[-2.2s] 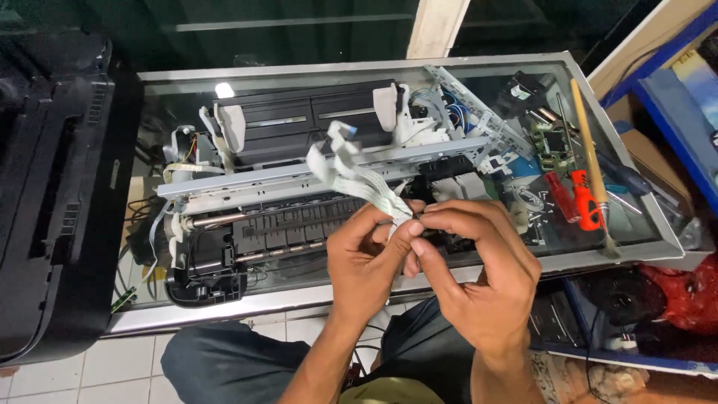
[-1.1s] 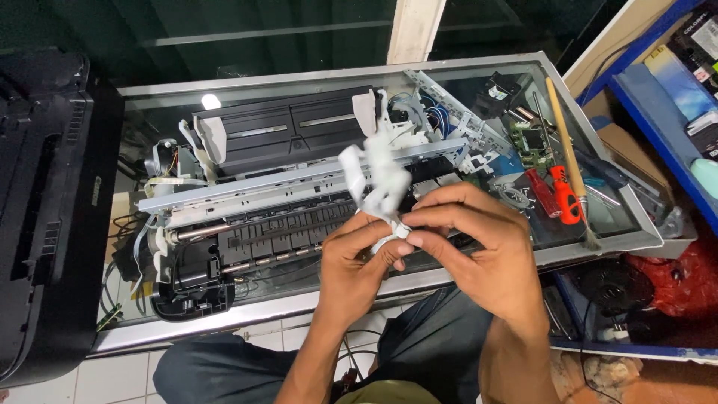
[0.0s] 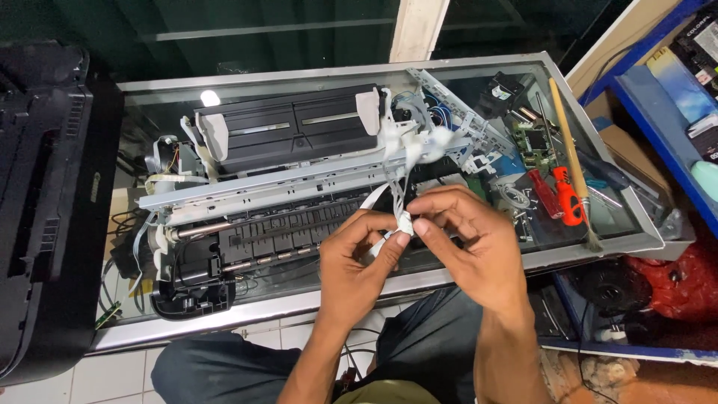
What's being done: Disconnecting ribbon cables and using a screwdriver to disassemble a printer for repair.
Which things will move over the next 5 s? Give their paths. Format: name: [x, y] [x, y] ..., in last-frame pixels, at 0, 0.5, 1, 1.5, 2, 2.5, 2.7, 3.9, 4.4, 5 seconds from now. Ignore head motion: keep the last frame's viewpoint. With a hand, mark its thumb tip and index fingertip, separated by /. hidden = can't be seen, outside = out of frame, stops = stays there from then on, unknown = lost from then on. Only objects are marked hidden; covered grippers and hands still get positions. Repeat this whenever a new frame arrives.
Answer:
white ribbon cable with plastic guide: [402, 222] [411, 221] [410, 219] [408, 219] [402, 220] [409, 229] [410, 233] [413, 231] [425, 231] [428, 242]
left hand: [407, 233]/[406, 226] [412, 229]/[410, 224] [411, 229]/[407, 214] [413, 231]/[407, 207] [405, 233]/[407, 211] [410, 241]/[416, 222] [410, 246]/[418, 227] [414, 246]/[418, 249] [424, 251]/[424, 254] [427, 253]/[424, 249]
right hand: [417, 219]/[409, 207] [428, 220]/[424, 216] [425, 223]/[426, 210] [426, 216]/[422, 210] [416, 223]/[414, 215] [416, 221]/[418, 208] [415, 226]/[408, 208] [432, 238]/[428, 222] [424, 243]/[422, 245] [425, 245]/[427, 238]

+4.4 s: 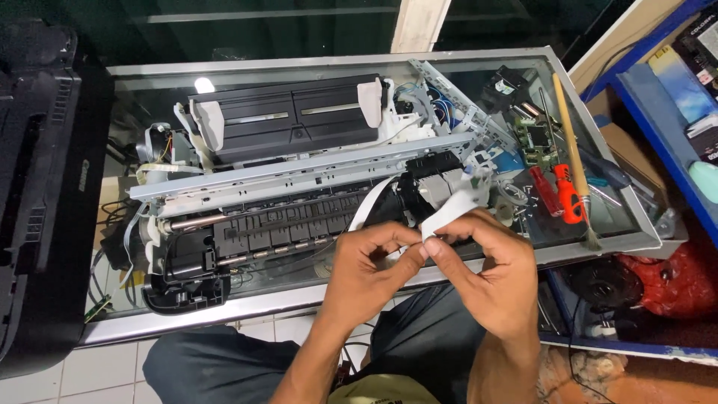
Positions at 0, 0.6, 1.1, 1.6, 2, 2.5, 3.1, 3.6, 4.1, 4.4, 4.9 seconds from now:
white ribbon cable with plastic guide: [431, 228] [434, 239] [431, 245] [406, 217] [398, 212] [408, 235] [409, 236] [421, 232] [431, 227] [456, 242] [466, 272]
left hand: [430, 248]/[430, 252] [432, 251]/[429, 247] [439, 263]/[428, 273] [413, 229]/[411, 231] [405, 211]/[404, 218] [377, 252]/[389, 232] [377, 272]/[387, 243] [376, 280]/[382, 251] [392, 256]/[391, 225] [384, 278]/[402, 251] [421, 276]/[434, 260]
right hand: [430, 240]/[427, 242] [431, 243]/[432, 235] [434, 223]/[434, 230] [416, 247]/[428, 224] [396, 243]/[396, 240] [429, 223]/[420, 230] [435, 218]/[429, 225] [450, 224]/[442, 215] [439, 232]/[439, 231] [444, 256]/[436, 235] [453, 277]/[456, 273]

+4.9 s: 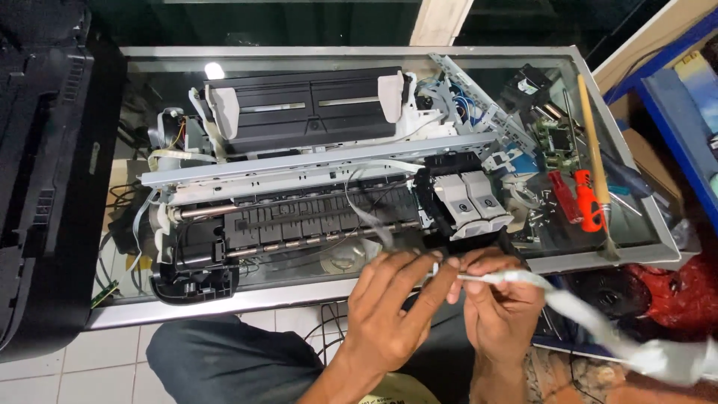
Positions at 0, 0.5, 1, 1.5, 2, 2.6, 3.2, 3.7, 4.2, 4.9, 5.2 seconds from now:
white ribbon cable with plastic guide: [485, 277] [382, 263] [290, 256] [292, 259] [288, 263] [296, 262] [291, 258] [302, 241] [294, 209] [284, 211] [287, 213]
left hand: [439, 279]/[453, 263] [376, 270]/[367, 246] [329, 259]/[320, 238] [338, 267]/[323, 246] [336, 262]/[318, 257] [355, 262]/[345, 258] [353, 253]/[342, 250] [356, 227]/[340, 226] [354, 211]/[347, 205] [349, 211]/[341, 201] [352, 209]/[344, 197]
right hand: [468, 280]/[471, 277] [368, 264]/[388, 274] [386, 265]/[382, 249] [366, 273]/[366, 253] [377, 271]/[389, 261] [379, 269]/[386, 264] [379, 260]/[387, 241] [376, 226]/[388, 229] [373, 210]/[376, 214] [366, 204]/[370, 215] [368, 206]/[370, 217]

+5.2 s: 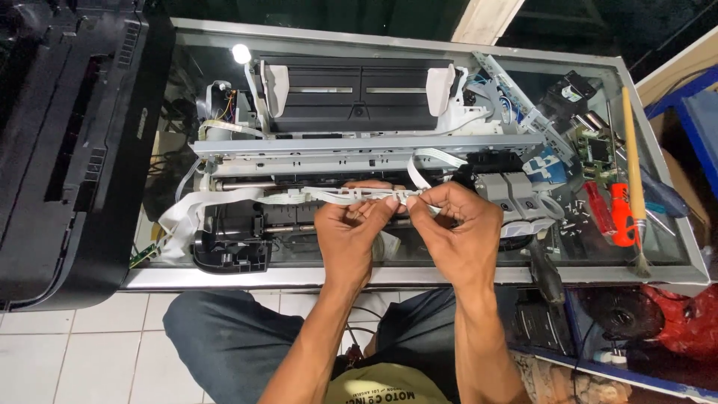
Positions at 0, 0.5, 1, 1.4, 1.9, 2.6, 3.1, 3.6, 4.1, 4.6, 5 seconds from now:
white ribbon cable with plastic guide: [331, 195] [330, 200] [333, 193] [333, 193] [334, 182] [332, 179] [332, 179] [337, 187] [325, 183] [316, 187] [319, 188]
left hand: [396, 198]/[388, 186] [390, 201]/[384, 193] [394, 198]/[388, 191] [397, 194]/[393, 192] [392, 200]/[384, 191] [388, 197]/[378, 189] [391, 199]/[380, 186] [352, 192]/[352, 179] [336, 191]/[342, 185] [327, 191]/[330, 182] [330, 193]/[333, 184]
right hand: [413, 196]/[413, 207] [414, 196]/[416, 203] [421, 200]/[424, 197] [423, 193]/[425, 192] [419, 200]/[421, 192] [426, 193]/[420, 188] [418, 197]/[415, 183] [426, 200]/[419, 191] [423, 197]/[416, 186] [420, 200]/[414, 184] [420, 220]/[424, 200]

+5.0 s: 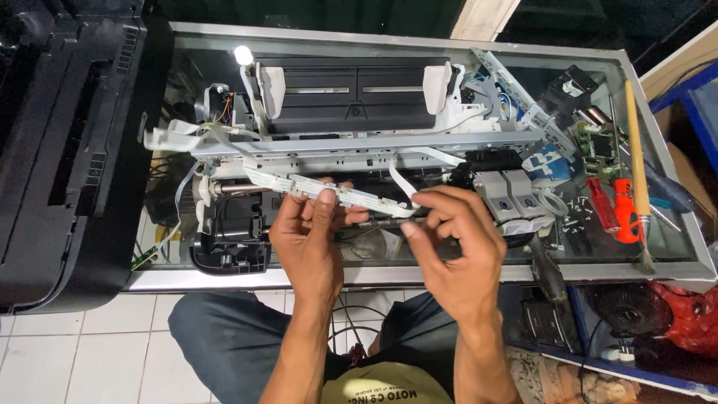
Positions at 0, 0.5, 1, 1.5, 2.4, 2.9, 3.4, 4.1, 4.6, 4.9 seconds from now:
white ribbon cable with plastic guide: [315, 189] [305, 196] [289, 198] [314, 200] [280, 228] [276, 222] [261, 219] [260, 219] [278, 218] [335, 192]
left hand: [326, 193]/[329, 184] [316, 200]/[318, 188] [299, 200]/[302, 202] [333, 206]/[336, 197] [247, 232]/[249, 218] [243, 225]/[239, 215] [226, 216]/[218, 211] [215, 215]/[204, 209] [263, 223]/[229, 188] [336, 223]/[344, 205]
right hand: [416, 219]/[420, 199] [404, 214]/[404, 201] [503, 218]/[524, 202] [418, 237]/[434, 217] [353, 232]/[354, 225] [354, 223]/[352, 224] [341, 222]/[341, 213] [390, 244]/[394, 229] [352, 246]/[357, 238] [357, 249]/[359, 241]

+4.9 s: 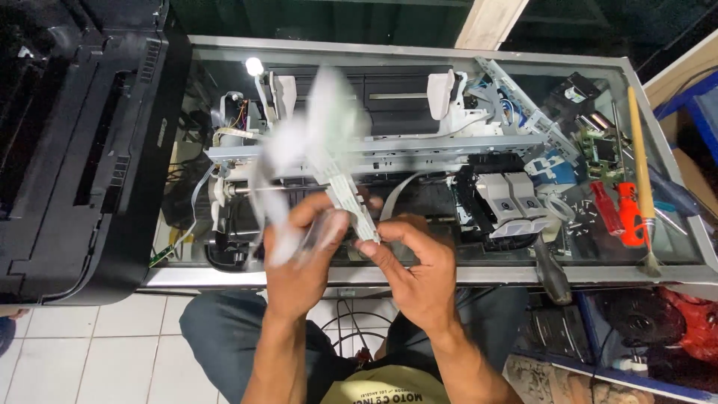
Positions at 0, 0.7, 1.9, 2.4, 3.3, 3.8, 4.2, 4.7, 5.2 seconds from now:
white ribbon cable with plastic guide: [342, 191] [266, 144] [281, 158] [338, 157] [234, 160] [238, 174] [304, 162] [388, 171] [391, 172]
black and grey print carriage: [503, 200] [503, 200] [517, 202] [472, 205] [497, 201] [501, 203] [538, 197] [593, 210] [575, 192]
left hand: [343, 219]/[351, 202] [272, 161]/[293, 152] [292, 178]/[314, 176] [338, 168]/[358, 192] [233, 169]/[251, 198] [255, 189]/[271, 197] [316, 179]/[338, 187] [406, 193]/[412, 206] [408, 194]/[414, 208]
right hand: [363, 246]/[365, 238] [409, 217]/[406, 196] [499, 224]/[548, 183] [448, 242]/[512, 190] [470, 221]/[526, 188] [491, 217]/[532, 187] [507, 207]/[574, 188] [566, 217]/[632, 203] [547, 199]/[610, 181]

